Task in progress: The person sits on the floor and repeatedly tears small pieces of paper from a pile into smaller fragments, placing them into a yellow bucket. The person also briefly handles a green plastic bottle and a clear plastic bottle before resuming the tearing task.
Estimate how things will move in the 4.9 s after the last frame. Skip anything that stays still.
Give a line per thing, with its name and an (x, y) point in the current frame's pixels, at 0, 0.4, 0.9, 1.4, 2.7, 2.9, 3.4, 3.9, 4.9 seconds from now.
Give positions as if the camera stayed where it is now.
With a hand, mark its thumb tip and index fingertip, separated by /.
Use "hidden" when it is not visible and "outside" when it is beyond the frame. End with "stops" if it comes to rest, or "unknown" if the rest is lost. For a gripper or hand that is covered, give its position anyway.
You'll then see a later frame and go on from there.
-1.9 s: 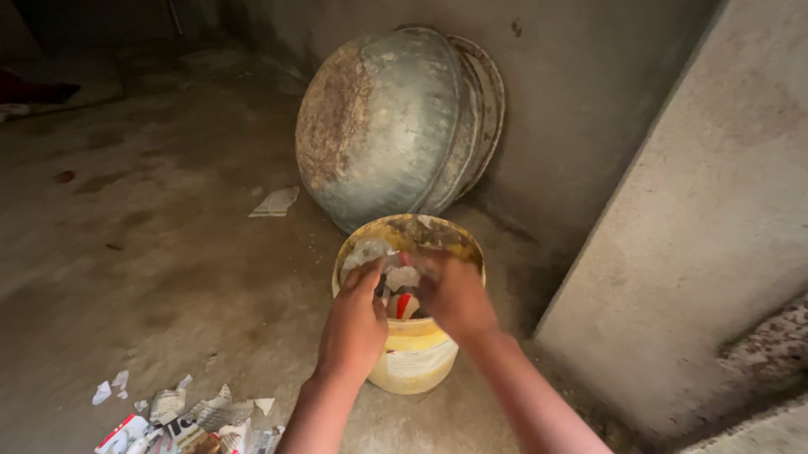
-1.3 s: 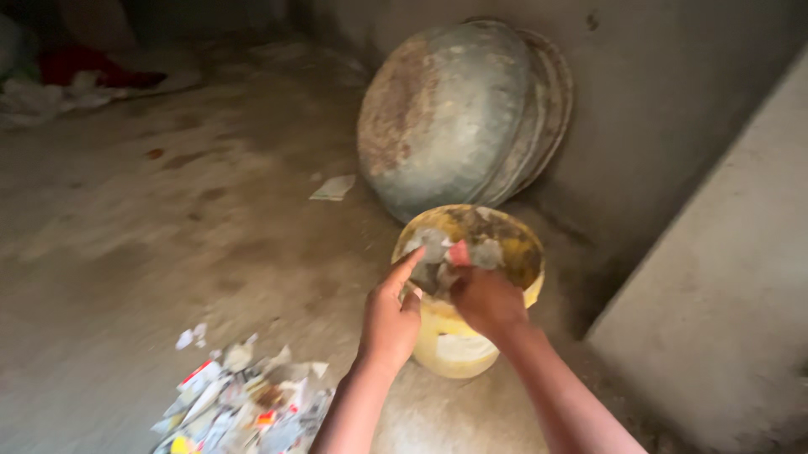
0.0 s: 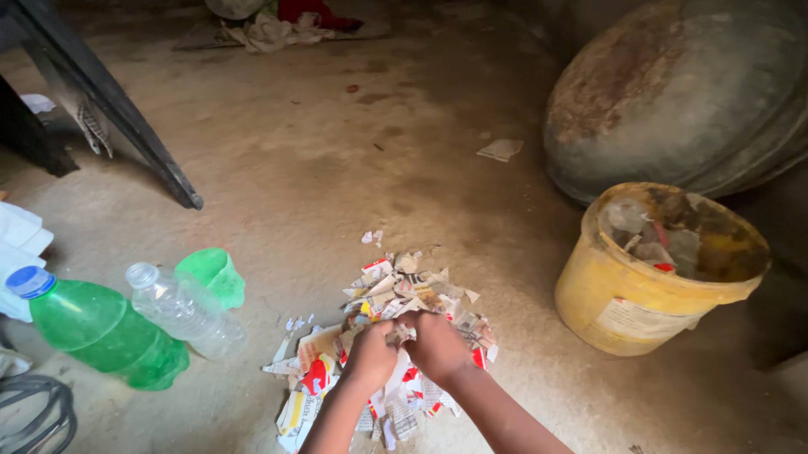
white paper strip with red edge: hidden hidden hidden (388, 323) (387, 276) (392, 273) (399, 248) (398, 248) (469, 206)
left hand: (395, 345)/(398, 328) (384, 363)/(376, 325) (397, 387)/(378, 360) (394, 327)/(386, 316) (386, 278)/(390, 266) (385, 274)/(391, 257) (394, 253)/(400, 235) (394, 249)/(401, 232) (446, 216)/(443, 191)
right hand: (409, 345)/(396, 323) (410, 375)/(389, 339) (410, 375)/(404, 346) (409, 322)/(417, 324) (403, 282)/(416, 282) (412, 276)/(418, 272) (418, 251)/(417, 228) (420, 251)/(416, 234) (496, 215)/(504, 190)

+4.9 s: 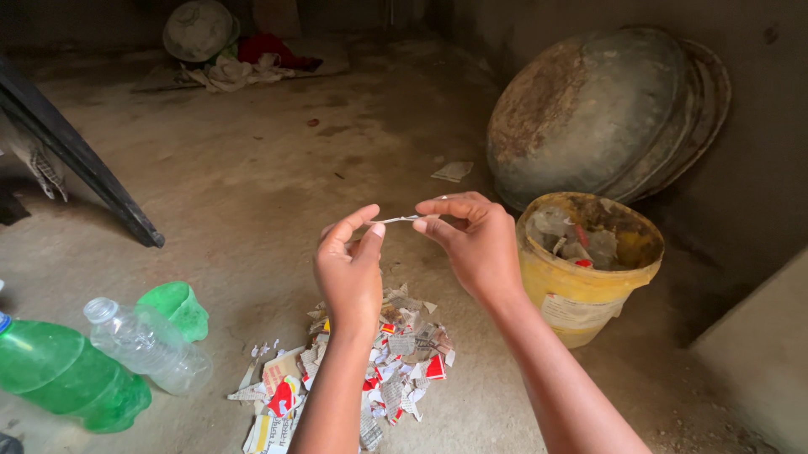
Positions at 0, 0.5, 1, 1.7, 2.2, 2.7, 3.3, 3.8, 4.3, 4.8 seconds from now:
white paper strip with red edge: (396, 219) (404, 215) (408, 216) (495, 182) (569, 176) (604, 186) hidden hidden (576, 250) (576, 250)
left hand: (379, 229)/(375, 209) (382, 227)/(380, 213) (384, 221)/(387, 212) (457, 184)/(462, 171) (524, 184)/(522, 169) (559, 215)/(563, 188) (558, 256)/(547, 223) (542, 256)/(539, 221) (458, 277)/(451, 250) (400, 334)/(392, 336)
right hand: (418, 225)/(424, 205) (421, 222)/(426, 201) (426, 210)/(430, 197) (526, 183)/(525, 173) (590, 186)/(591, 169) (630, 199)/(621, 183) (586, 260)/(573, 245) (578, 249)/(563, 227) (470, 267)/(458, 252) (409, 325)/(398, 324)

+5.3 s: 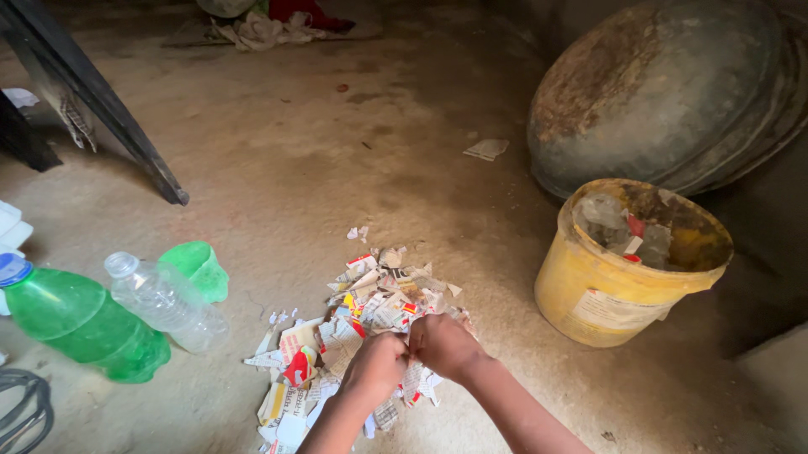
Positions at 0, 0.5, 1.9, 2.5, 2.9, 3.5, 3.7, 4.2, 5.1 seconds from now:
small white scrap with fine print: hidden hidden (376, 240) (401, 224) (410, 218) (431, 204) (438, 202) (445, 203) (532, 204)
left hand: (403, 357)/(407, 358) (395, 367)/(411, 358) (364, 238)/(369, 234) (385, 235)/(388, 217) (392, 228)/(399, 213) (410, 207)/(418, 194) (418, 201)/(426, 190) (424, 201)/(431, 189) (501, 204)/(507, 192)
right hand: (417, 356)/(415, 352) (430, 382)/(419, 368) (399, 235)/(396, 236) (420, 216)/(416, 220) (430, 211)/(426, 213) (451, 206)/(446, 206) (457, 207)/(452, 207) (467, 206)/(461, 207) (557, 211)/(547, 211)

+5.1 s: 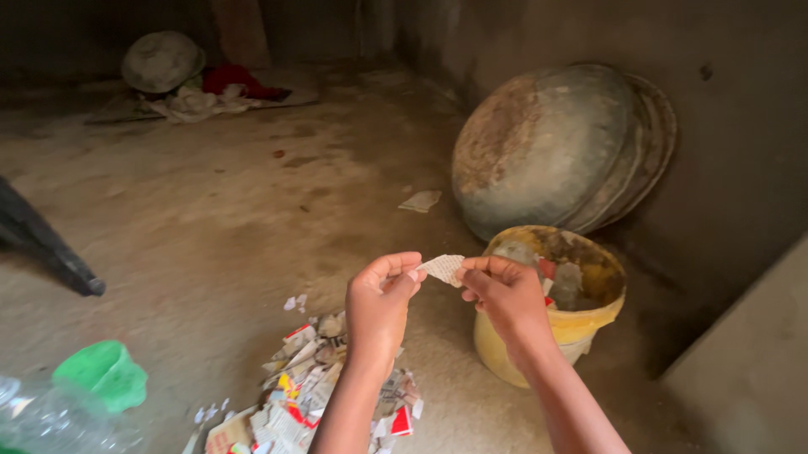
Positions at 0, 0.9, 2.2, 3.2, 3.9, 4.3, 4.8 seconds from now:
small white scrap with fine print: (442, 269) (540, 271) hidden hidden hidden hidden hidden
tan paper scrap with bold lettering: hidden hidden hidden hidden (335, 359) (342, 338) (355, 332)
left hand: (412, 272)/(418, 259) (511, 303)/(507, 273) (380, 390)/(388, 371) (368, 420)/(375, 391) (337, 369)/(335, 352) (308, 338)/(317, 327) (340, 330)/(340, 317)
right hand: (465, 272)/(458, 273) (567, 280)/(559, 273) (398, 393)/(395, 388) (387, 423)/(373, 412) (346, 356)/(339, 348) (361, 346)/(363, 332) (371, 332)/(375, 311)

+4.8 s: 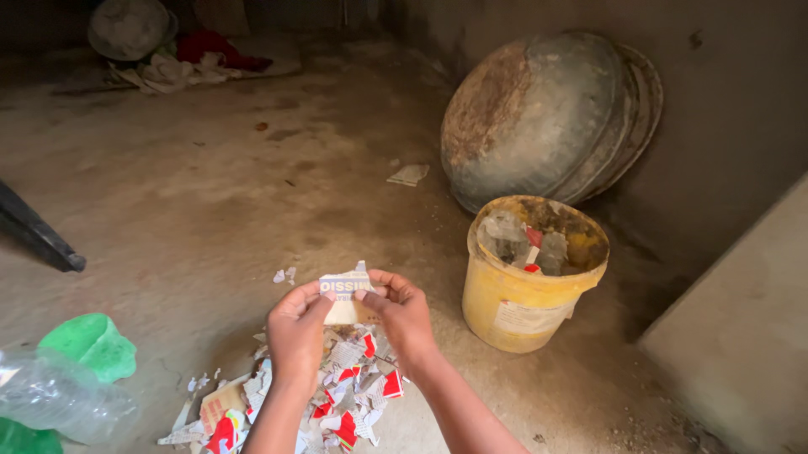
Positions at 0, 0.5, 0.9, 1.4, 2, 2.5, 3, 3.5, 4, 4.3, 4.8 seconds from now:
tan paper scrap with bold lettering: (345, 296) (348, 297) (346, 298) (353, 298) (367, 283) (388, 269) (414, 257) (471, 243) (517, 232) (533, 231) hidden
left hand: (330, 295)/(329, 283) (331, 294)/(333, 283) (331, 296)/(334, 284) (339, 293)/(342, 283) (346, 275)/(345, 262) (359, 271)/(357, 257) (384, 263)/(387, 250) (445, 257)/(442, 240) (491, 254)/(486, 233) (509, 260)/(508, 236) (502, 283)/(498, 248)
right hand: (361, 295)/(364, 276) (362, 290)/(358, 288) (360, 291)/(355, 289) (367, 290)/(362, 287) (384, 280)/(379, 277) (407, 265)/(405, 260) (435, 254)/(431, 249) (499, 240)/(493, 235) (539, 239)/(533, 235) (549, 241)/(545, 234) (515, 273)/(509, 258)

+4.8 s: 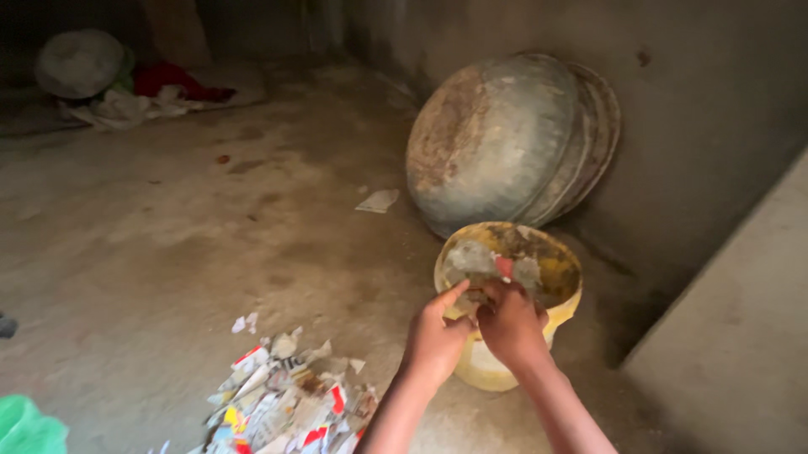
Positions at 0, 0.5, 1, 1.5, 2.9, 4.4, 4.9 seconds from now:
left hand: (471, 323)/(466, 283) (370, 364)/(371, 334) (384, 361)/(390, 332) (481, 283)/(476, 260) (499, 302)/(474, 251) outside/(258, 413) outside/(290, 439)
right hand: (485, 311)/(478, 293) (430, 322)/(430, 284) (439, 310)/(461, 278) (468, 329)/(472, 280) (475, 275)/(478, 275) outside/(288, 412) outside/(300, 427)

